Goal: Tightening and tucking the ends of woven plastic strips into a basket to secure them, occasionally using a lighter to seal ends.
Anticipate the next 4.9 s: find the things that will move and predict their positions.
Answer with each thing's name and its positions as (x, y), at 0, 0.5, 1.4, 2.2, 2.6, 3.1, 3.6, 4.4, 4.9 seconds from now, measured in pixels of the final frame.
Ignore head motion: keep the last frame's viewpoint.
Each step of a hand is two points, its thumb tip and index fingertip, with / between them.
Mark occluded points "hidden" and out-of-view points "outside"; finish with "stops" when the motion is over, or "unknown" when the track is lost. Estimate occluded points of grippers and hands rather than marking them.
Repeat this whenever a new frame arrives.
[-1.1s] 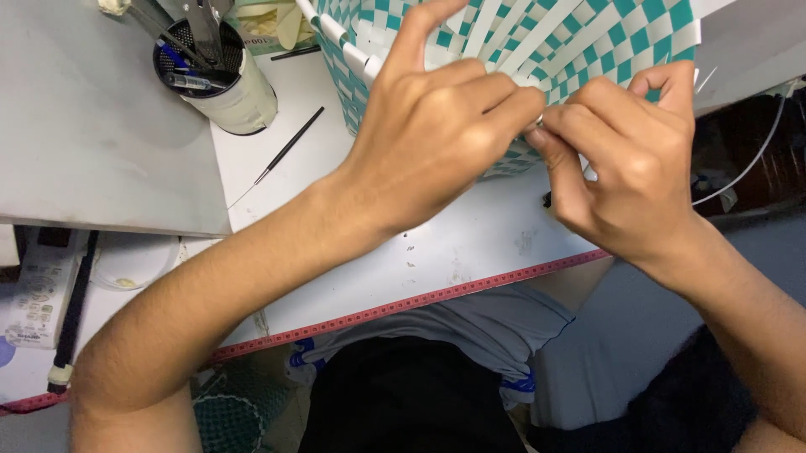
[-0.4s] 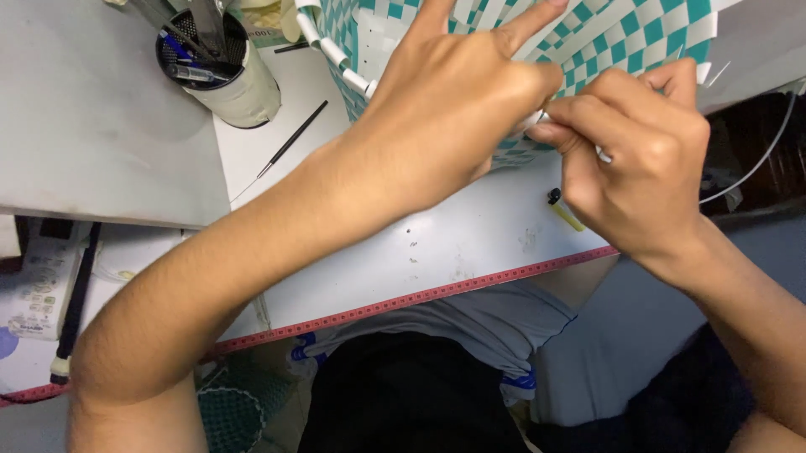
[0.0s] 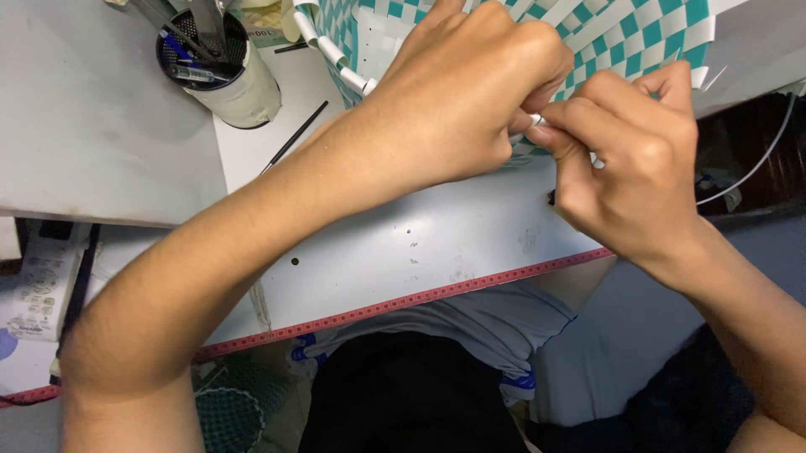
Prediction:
teal and white woven basket: (523, 44) (525, 43) (519, 44) (516, 41) (511, 38) (506, 32) (499, 29) (496, 31) (478, 34)
left hand: (501, 99)/(507, 109) (513, 84)/(520, 88) (460, 76)/(463, 91) (498, 59)/(481, 61) (507, 63)/(503, 32) (503, 60)/(501, 34) (495, 74)/(490, 76) (461, 110)/(483, 114) (473, 123)/(481, 130)
right hand: (550, 106)/(537, 124) (573, 100)/(556, 100) (543, 95)/(562, 116) (559, 62)/(553, 74) (578, 86)/(590, 80) (540, 87)/(566, 75) (570, 105)/(570, 110) (557, 91)/(566, 91) (568, 122)/(571, 115)

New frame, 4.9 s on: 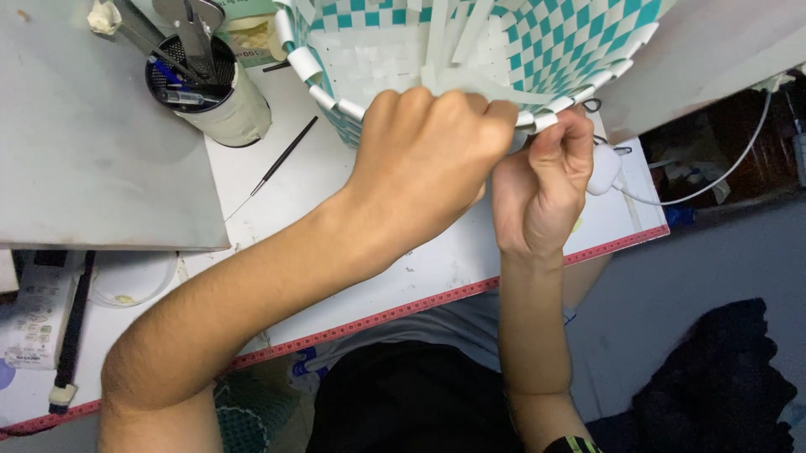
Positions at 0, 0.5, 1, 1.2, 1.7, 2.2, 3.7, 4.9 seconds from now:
teal and white woven basket: (460, 50) (469, 130) (471, 137) (458, 106) (458, 84) (448, 85) (453, 78) (456, 71)
left hand: (460, 134)/(469, 141) (463, 238)/(472, 218) (459, 237)/(471, 220) (478, 168)/(456, 201) (436, 124)/(400, 163) (445, 124)/(387, 156) (458, 146)/(425, 183) (410, 119)/(403, 142)
right hand: (551, 130)/(554, 123) (495, 239)/(503, 241) (492, 243)/(492, 247) (520, 210)/(523, 190) (562, 175)/(571, 126) (502, 141)/(504, 108) (517, 167)/(517, 163) (507, 134)/(536, 137)

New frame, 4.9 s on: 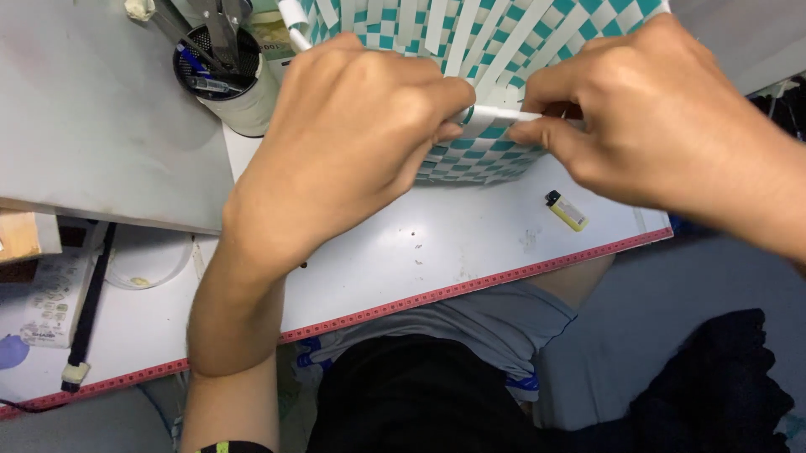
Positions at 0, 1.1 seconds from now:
left hand: (434, 107)/(427, 129) (420, 105)/(398, 129)
right hand: (524, 127)/(552, 130) (512, 139)/(516, 151)

